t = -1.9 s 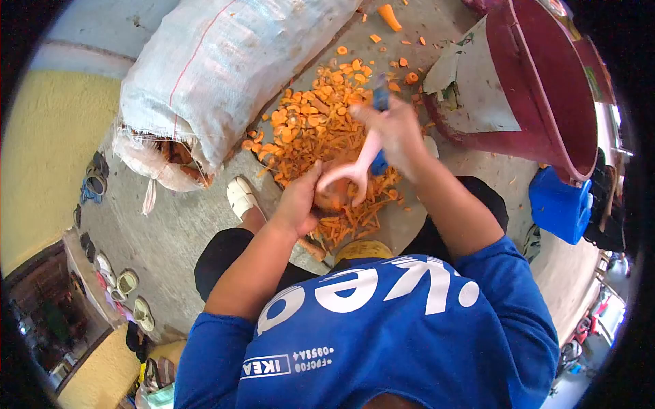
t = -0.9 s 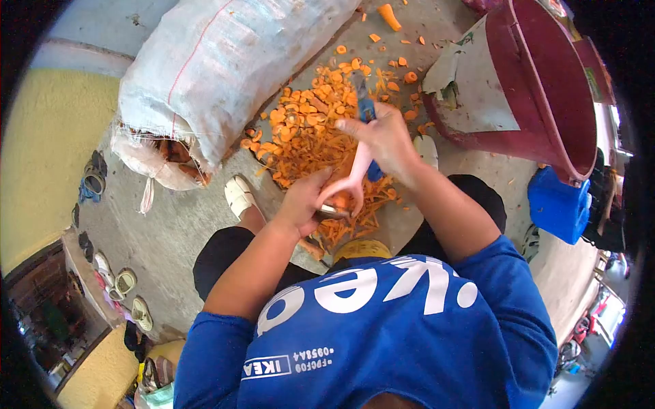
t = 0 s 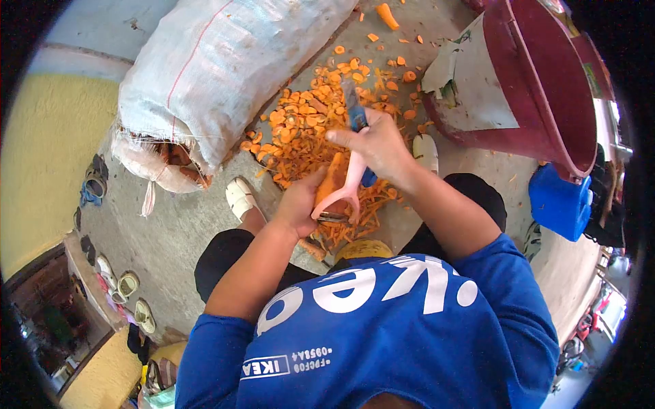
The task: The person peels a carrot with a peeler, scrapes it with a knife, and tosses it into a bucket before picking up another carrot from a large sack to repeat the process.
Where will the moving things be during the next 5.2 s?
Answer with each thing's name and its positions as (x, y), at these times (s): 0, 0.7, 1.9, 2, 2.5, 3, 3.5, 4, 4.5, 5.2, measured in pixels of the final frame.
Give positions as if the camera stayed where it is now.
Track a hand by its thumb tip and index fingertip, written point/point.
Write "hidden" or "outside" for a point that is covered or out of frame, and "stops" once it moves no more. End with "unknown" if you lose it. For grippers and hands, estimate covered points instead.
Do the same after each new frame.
thick peeled carrot: (332, 186) (332, 194) (329, 189) (332, 192) (332, 193) (314, 168) (329, 173) (315, 180) (331, 198) (320, 202)
pink Y-shaped peeler: (350, 188) (374, 127) (356, 169) (368, 137) (364, 142) (364, 178) (357, 177) (350, 175) (359, 164) (355, 167)
blue utility knife: (359, 124) (404, 86) (366, 115) (392, 94) (391, 96) (352, 137) (375, 153) (358, 129) (364, 127) (352, 123)
left hand: (324, 165)/(346, 170) (323, 170)/(340, 176) (320, 165)/(339, 167) (325, 168)/(342, 172) (336, 185)/(343, 177) (327, 192)/(318, 161) (341, 192)/(332, 161) (321, 171)/(323, 161) (341, 198)/(350, 177) (328, 204)/(341, 181)
right hand: (330, 136)/(347, 134) (383, 76)/(391, 88) (344, 118)/(355, 120) (364, 94)/(372, 100) (368, 93)/(373, 95) (346, 143)/(359, 137) (362, 156)/(365, 152) (339, 143)/(351, 137) (368, 109)/(361, 126) (355, 114)/(353, 129)

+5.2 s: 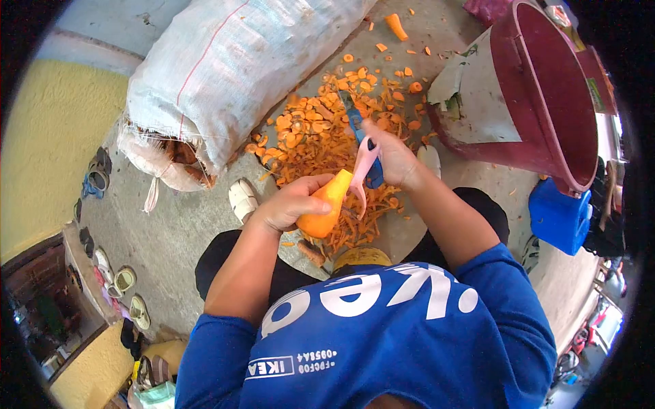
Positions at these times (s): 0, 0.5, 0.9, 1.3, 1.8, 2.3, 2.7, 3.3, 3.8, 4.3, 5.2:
thick peeled carrot: (325, 207) (316, 176) (311, 164) (324, 157) (335, 181) (324, 170) (326, 169) (335, 174) (336, 171) (320, 162) (324, 175)
pink Y-shaped peeler: (360, 174) (373, 156) (376, 158) (368, 186) (364, 195) hidden hidden hidden hidden hidden hidden
blue utility knife: (359, 131) (397, 107) (392, 113) (366, 128) (362, 136) (353, 163) (358, 160) (368, 151) (369, 152) (358, 162) (361, 162)
left hand: (334, 208)/(346, 187) (315, 162)/(323, 163) (289, 144)/(303, 145) (302, 149)/(304, 146) (344, 183)/(347, 170) (345, 180)/(336, 174) (342, 180)/(335, 175) (349, 197)/(339, 166) (351, 187)/(334, 160) (342, 176)/(331, 152) (341, 188)/(340, 166)
right hand: (363, 122)/(360, 137) (375, 116)/(385, 119) (373, 115)/(383, 120) (351, 147)/(354, 139) (348, 160)/(360, 159) (373, 171)/(372, 164) (379, 166)/(378, 160) (376, 163)/(377, 154) (378, 165)/(384, 157) (364, 170)/(372, 161) (379, 166)/(378, 160)

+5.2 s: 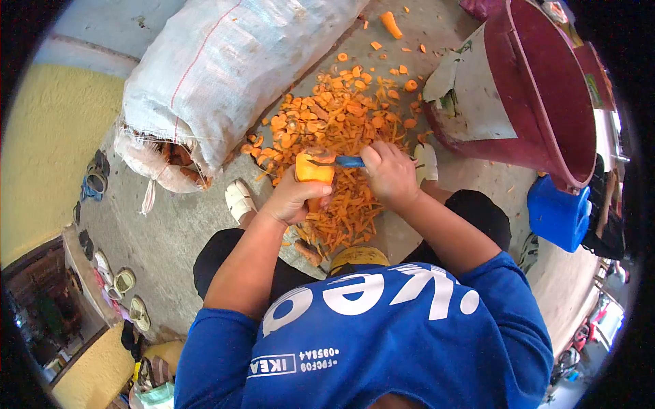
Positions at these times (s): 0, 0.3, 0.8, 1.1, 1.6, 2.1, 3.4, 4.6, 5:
thick peeled carrot: (314, 175) (316, 171) (315, 177) (315, 178) (323, 179) (319, 182) (328, 168) (316, 164) (315, 174)
blue utility knife: (352, 162) (354, 163) (353, 159) (352, 160) (357, 162) (353, 162) (353, 152) (348, 156) (372, 132)
left hand: (330, 188)/(331, 166) (333, 187)/(330, 166) (326, 186)/(334, 174) (312, 188)/(334, 187) (325, 194)/(340, 190) (313, 197)/(335, 193) (333, 182)/(320, 155) (338, 178)/(317, 147) (330, 182)/(324, 150)
right hand: (370, 165)/(369, 159) (371, 165)/(370, 159) (370, 162)/(370, 158) (368, 163)/(368, 159) (367, 165)/(368, 158) (366, 163)/(366, 157) (368, 160)/(367, 153) (365, 162)/(366, 156) (378, 146)/(382, 136)

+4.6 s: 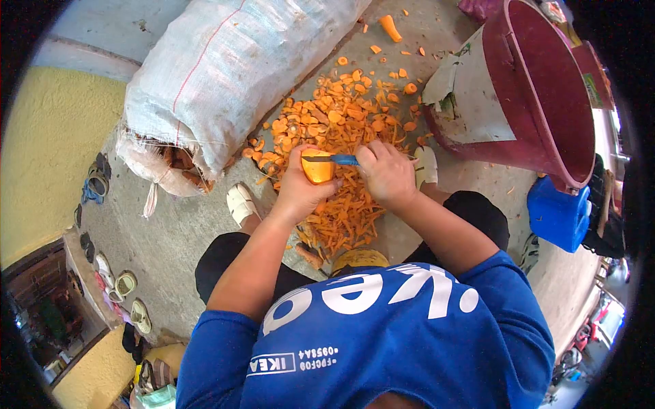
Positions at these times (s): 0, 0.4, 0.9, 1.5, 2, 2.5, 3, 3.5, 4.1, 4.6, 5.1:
unpeeled carrot: hidden hidden hidden hidden hidden hidden (150, 197) (248, 180) (322, 177) (323, 189) (329, 184)
pink Y-shaped peeler: hidden hidden hidden hidden hidden hidden (379, 200) (351, 164) (350, 172) (344, 160) (349, 177)
blue utility knife: (349, 160) (372, 136) (358, 143) (340, 152) (341, 152) (336, 151) (350, 153) (371, 109) (352, 104) (374, 94) (357, 111)
left hand: (339, 182)/(319, 151) (332, 185)/(325, 155) (560, 111)/(528, 23) (184, 160)/(185, 158) (205, 172)/(208, 171) (205, 169)/(203, 178) (153, 204)/(138, 197) (225, 164)/(249, 151) (312, 156)/(334, 160) (312, 165)/(332, 165) (320, 166)/(338, 166)
right hand: (366, 165)/(366, 160) (378, 150)/(382, 140) (371, 150)/(366, 145) (348, 166)/(353, 156) (347, 165)/(354, 156) (342, 166)/(350, 156) (345, 176)/(358, 164) (354, 108)/(361, 111) (335, 122)/(344, 120) (344, 108)/(360, 110) (339, 135)/(348, 130)

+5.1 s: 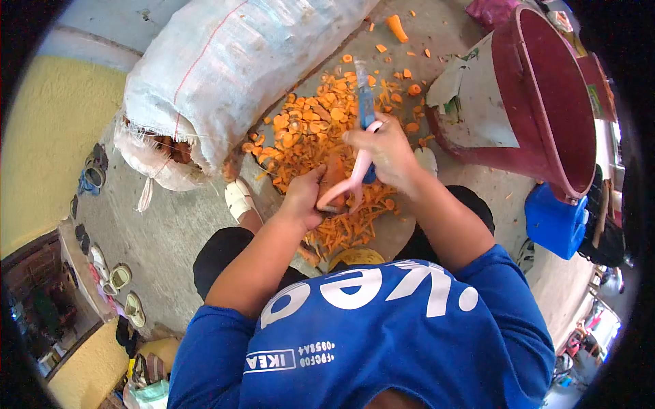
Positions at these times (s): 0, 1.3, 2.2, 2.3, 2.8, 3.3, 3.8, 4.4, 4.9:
unpeeled carrot: (333, 184) (341, 196) (341, 197) (340, 196) (334, 193) (337, 194) (336, 190) (337, 198) (342, 198)
pink Y-shaped peeler: (355, 179) (382, 131) (381, 136) (381, 134) (364, 168) (376, 152) (362, 182) (371, 161) (365, 179)
blue utility knife: (366, 111) (418, 92) (415, 94) (420, 94) (382, 103) (407, 100) (380, 114) (394, 107) (372, 116)
left hand: (324, 165)/(342, 166) (335, 176)/(350, 178) (337, 174)/(353, 178) (332, 173)/(350, 178) (326, 169)/(346, 174) (332, 172)/(350, 176) (327, 170)/(346, 171) (330, 167)/(348, 170) (333, 173)/(352, 180)
right hand: (347, 135)/(356, 131) (397, 93)/(405, 99) (393, 95)/(402, 101) (398, 94)/(406, 101) (359, 114)/(372, 118) (386, 102)/(395, 110) (357, 126)/(369, 129) (372, 108)/(381, 114) (357, 125)/(367, 128)

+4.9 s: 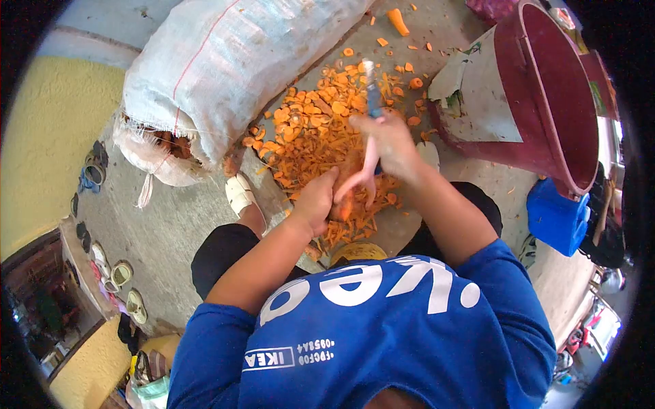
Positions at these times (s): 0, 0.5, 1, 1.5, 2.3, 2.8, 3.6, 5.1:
pink Y-shaped peeler: (366, 173) (390, 127) (369, 169) (384, 141) (370, 169) (364, 184) (369, 164) (388, 125)
blue utility knife: (374, 108) (426, 88) (386, 102) (413, 89) (389, 102) (374, 109) (391, 97) (427, 88)
right hand: (358, 118)/(368, 121) (401, 82)/(410, 90) (364, 106)/(375, 116) (392, 86)/(402, 100) (367, 103)/(379, 115) (355, 114)/(367, 123) (370, 98)/(377, 112) (404, 78)/(407, 91)

